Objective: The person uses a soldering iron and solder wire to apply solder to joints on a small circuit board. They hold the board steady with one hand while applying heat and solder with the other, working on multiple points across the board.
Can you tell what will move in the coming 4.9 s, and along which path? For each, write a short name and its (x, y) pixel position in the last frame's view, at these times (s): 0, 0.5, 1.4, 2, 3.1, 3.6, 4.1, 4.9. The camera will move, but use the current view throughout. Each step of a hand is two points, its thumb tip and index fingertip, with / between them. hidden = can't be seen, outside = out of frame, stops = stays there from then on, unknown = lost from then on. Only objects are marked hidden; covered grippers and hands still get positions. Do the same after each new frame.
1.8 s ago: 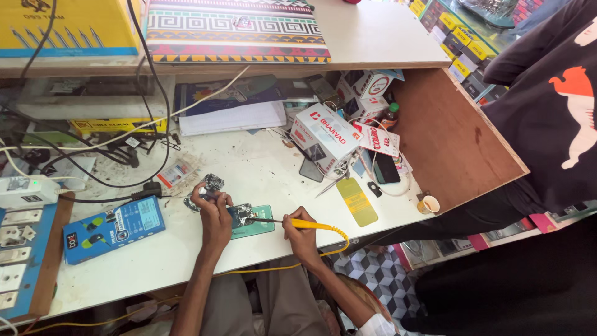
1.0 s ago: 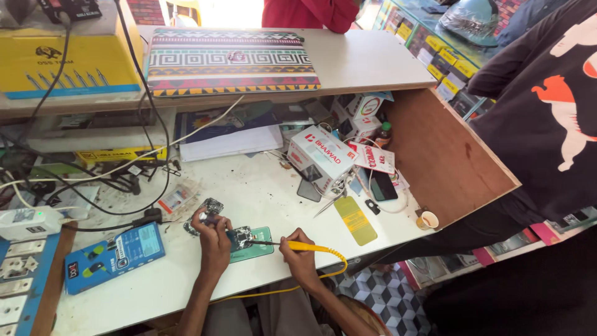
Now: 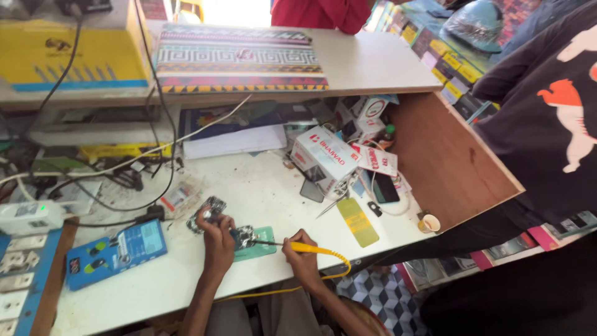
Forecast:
right hand: (284, 240)/(290, 248) (283, 245)/(290, 252) (283, 241)/(290, 247) (290, 236)/(292, 235) (281, 245)/(285, 249) stops

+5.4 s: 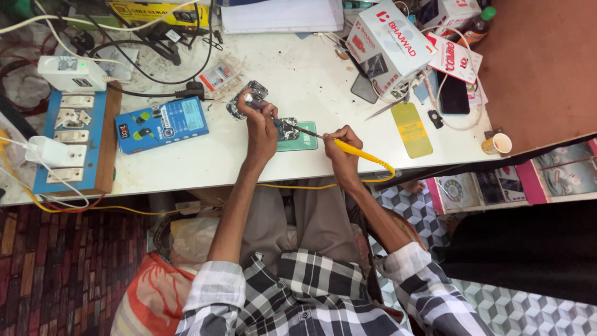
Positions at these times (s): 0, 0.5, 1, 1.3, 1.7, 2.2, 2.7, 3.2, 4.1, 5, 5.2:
yellow-handled soldering iron: (341, 145) (337, 149) (338, 152) (341, 151) (342, 151) (348, 138) (361, 145) (348, 138) (341, 146) stops
right hand: (327, 134)/(334, 140) (321, 143)/(330, 149) (322, 143)/(334, 149) (325, 142)/(335, 148) (326, 140)/(336, 146) (334, 139)/(339, 127) (361, 136)/(362, 142) (366, 128)/(342, 131) (324, 136)/(331, 144) (322, 138)/(329, 145) (326, 136)/(333, 142)

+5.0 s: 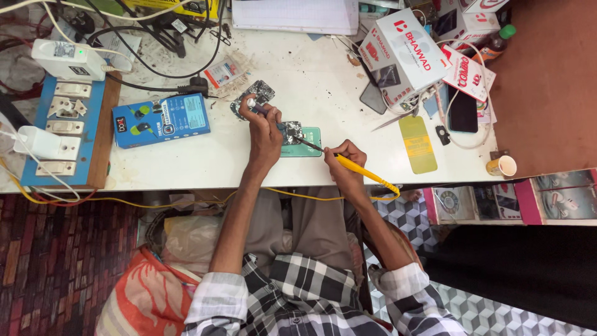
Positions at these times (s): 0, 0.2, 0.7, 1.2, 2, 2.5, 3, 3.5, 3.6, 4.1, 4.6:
right hand: (326, 150)/(332, 158) (330, 148)/(337, 155) (335, 146)/(341, 136) (339, 146)/(342, 142) (338, 148)/(342, 156) (332, 150)/(337, 159) stops

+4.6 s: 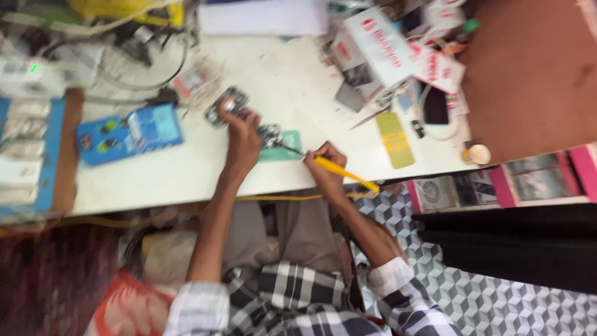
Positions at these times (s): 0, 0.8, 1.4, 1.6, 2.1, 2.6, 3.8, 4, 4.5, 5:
yellow-handled soldering iron: (323, 162) (328, 147) (332, 150) (329, 150) (327, 152) (325, 148) (332, 158) (329, 159) (322, 158) (327, 158)
right hand: (308, 152)/(316, 158) (312, 144)/(318, 139) (322, 145)/(324, 137) (320, 147)/(321, 139) (320, 143)/(318, 137) (311, 146)/(315, 134) (318, 143)/(319, 155) (314, 146)/(315, 158) (309, 146)/(313, 157) (313, 147)/(318, 158)

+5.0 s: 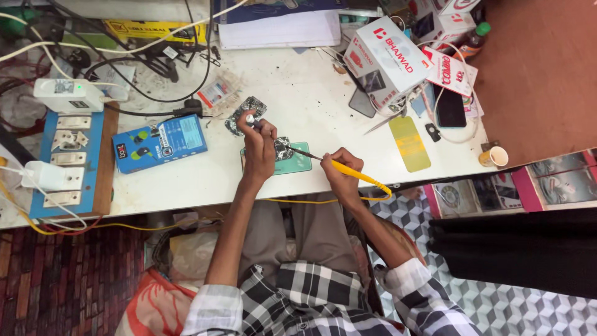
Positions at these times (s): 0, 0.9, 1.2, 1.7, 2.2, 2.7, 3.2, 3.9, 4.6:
yellow-handled soldering iron: (339, 166) (343, 169) (341, 170) (342, 161) (333, 166) (337, 150) (333, 155) (335, 153) (339, 152)
left hand: (265, 124)/(258, 111) (262, 123)/(255, 113) (262, 123)/(251, 112) (258, 123)/(249, 114) (258, 120)/(250, 110) (258, 118)/(247, 107) (258, 119)/(248, 109) (259, 119)/(248, 109) (257, 118)/(243, 106)
right hand: (324, 155)/(329, 166) (330, 155)/(331, 165) (327, 154)/(329, 162) (330, 151)/(334, 147) (320, 153)/(323, 158) (323, 151)/(325, 143) (322, 152)/(327, 144) (325, 152)/(329, 144) (328, 151)/(329, 151)

